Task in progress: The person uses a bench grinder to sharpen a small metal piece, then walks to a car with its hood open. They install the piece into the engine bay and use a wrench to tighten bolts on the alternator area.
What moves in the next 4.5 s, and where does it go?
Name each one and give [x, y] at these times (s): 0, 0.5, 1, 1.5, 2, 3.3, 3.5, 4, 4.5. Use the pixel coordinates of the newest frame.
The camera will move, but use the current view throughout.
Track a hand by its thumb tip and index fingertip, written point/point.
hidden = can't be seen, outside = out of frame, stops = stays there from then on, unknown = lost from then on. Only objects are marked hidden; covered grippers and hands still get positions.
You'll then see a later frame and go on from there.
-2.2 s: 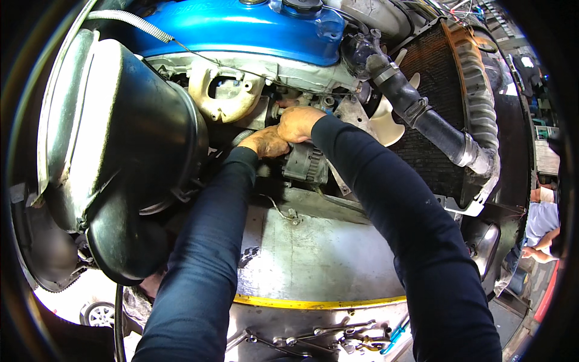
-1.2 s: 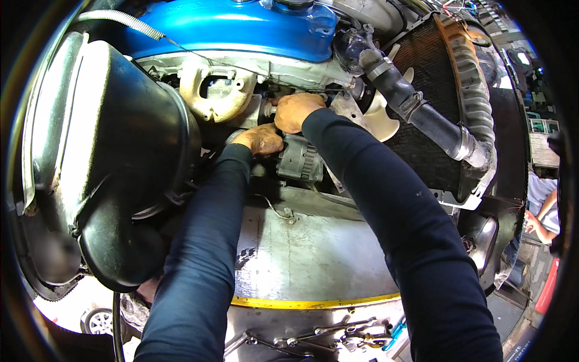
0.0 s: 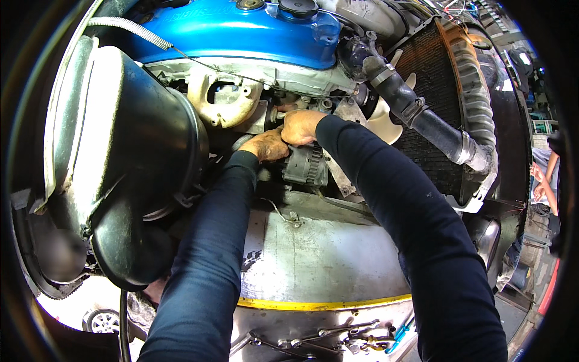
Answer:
left hand: [284, 152]/[288, 140] [284, 154]/[285, 139] [276, 156]/[280, 154] [284, 151]/[282, 148] [282, 156]/[279, 155] [281, 159]/[278, 154] [283, 161]/[278, 155] [282, 153]/[279, 156] [288, 155]/[285, 150]
right hand: [304, 140]/[303, 139] [297, 117]/[301, 114] [292, 117]/[295, 113] [305, 128]/[294, 125] [291, 128]/[291, 126] [309, 131]/[300, 130] [305, 128]/[293, 129] [286, 135]/[290, 132] [285, 139]/[293, 135]

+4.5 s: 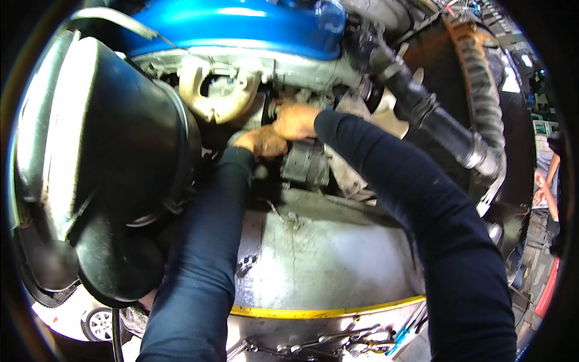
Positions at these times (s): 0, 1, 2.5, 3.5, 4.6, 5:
left hand: [287, 152]/[283, 146] [272, 188]/[267, 187] [231, 169]/[229, 169] [222, 288]/[216, 268] [221, 296]/[207, 283] [219, 297]/[207, 284]
right hand: [283, 135]/[291, 130] [369, 293]/[365, 288] [324, 243]/[329, 231] [318, 244]/[320, 225] [241, 210]/[239, 201] [246, 211]/[243, 203]

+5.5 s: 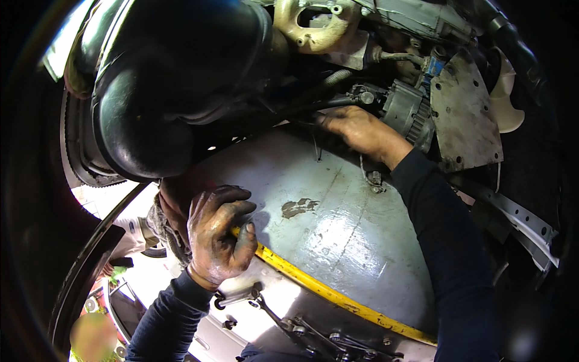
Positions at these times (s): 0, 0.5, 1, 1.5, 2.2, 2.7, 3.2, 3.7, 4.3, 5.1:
black rubber hose: [306, 121] [322, 118] [323, 119] [317, 121] [316, 120] [327, 126] [331, 132] [326, 125] [311, 122] [326, 132]
left hand: [251, 230]/[248, 208] [251, 227]/[248, 208] [249, 228]/[246, 211] [251, 231]/[245, 215] [252, 232]/[248, 215] [254, 233]/[250, 216] [250, 235]/[246, 218] [251, 235]/[243, 218] [249, 230]/[241, 218] [336, 106]/[328, 91]
right hand: [321, 125]/[319, 122] [339, 121]/[336, 116] [335, 124]/[338, 121] [332, 121]/[325, 126] [329, 128]/[328, 128] [348, 144]/[348, 142] [347, 148]/[346, 147] [341, 143]/[337, 141] [317, 120]/[307, 113] [324, 129]/[321, 129]

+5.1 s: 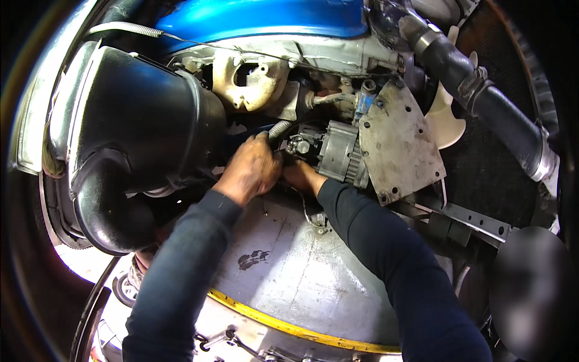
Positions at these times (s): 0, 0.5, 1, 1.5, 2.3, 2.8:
black rubber hose: [277, 175] [286, 178] [279, 175] [280, 170] [280, 163] [287, 170]
left hand: [277, 156]/[269, 141] [266, 140]/[263, 133] [266, 135]/[258, 126] [274, 154]/[264, 126] [250, 345]/[222, 319] [257, 348]/[228, 320]
right hand: [275, 172]/[273, 172] [286, 183]/[286, 183] [287, 172]/[290, 169] [282, 173]/[282, 170] [301, 176]/[301, 175] [305, 181]/[304, 178]

